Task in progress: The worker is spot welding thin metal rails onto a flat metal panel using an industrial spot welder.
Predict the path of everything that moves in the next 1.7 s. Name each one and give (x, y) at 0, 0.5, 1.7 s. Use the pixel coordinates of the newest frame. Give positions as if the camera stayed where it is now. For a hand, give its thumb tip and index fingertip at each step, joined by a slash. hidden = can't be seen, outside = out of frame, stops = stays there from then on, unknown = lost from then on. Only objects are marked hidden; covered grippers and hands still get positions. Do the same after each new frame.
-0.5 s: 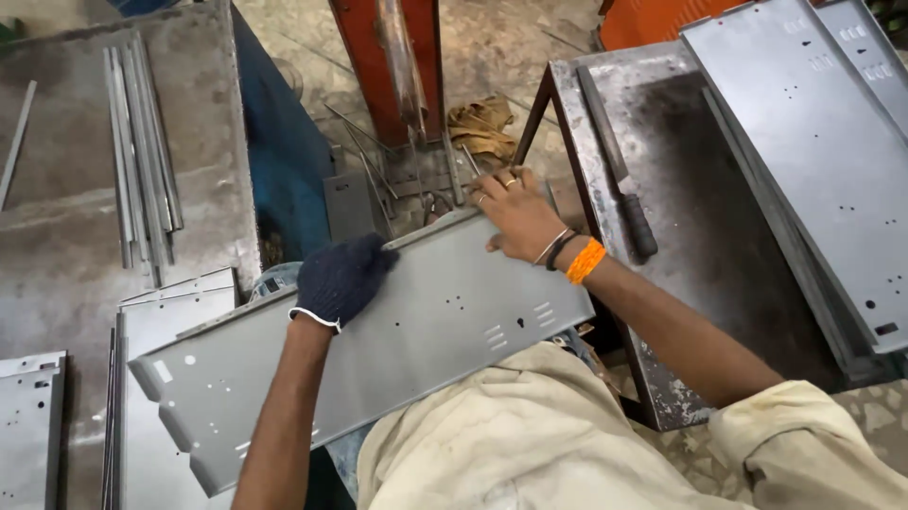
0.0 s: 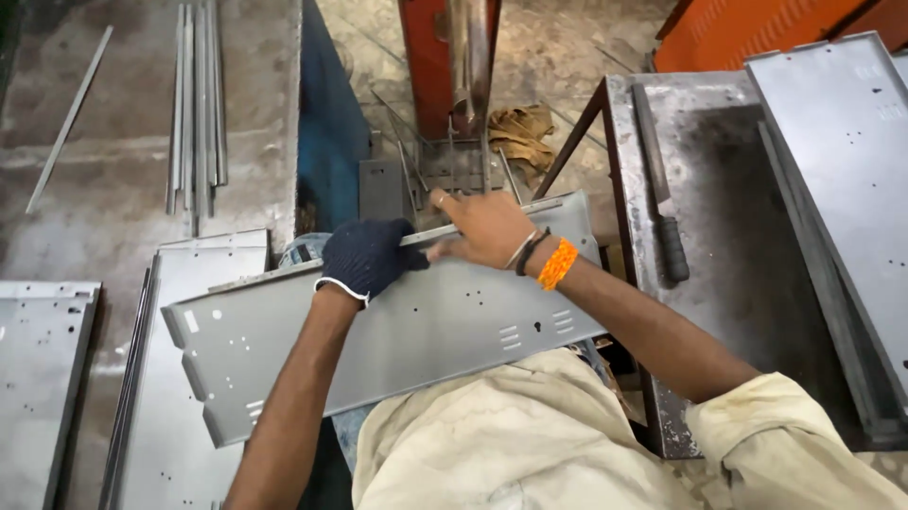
flat grey metal panel with holes and vent slots: (386, 320) (241, 388) (243, 280)
thin metal rail: (418, 237) (498, 231) (749, 186)
left hand: (423, 261)/(404, 240) (180, 340)/(178, 329) (613, 273)/(619, 273)
right hand: (444, 248)/(445, 197) (560, 244)/(565, 235) (759, 239)/(771, 248)

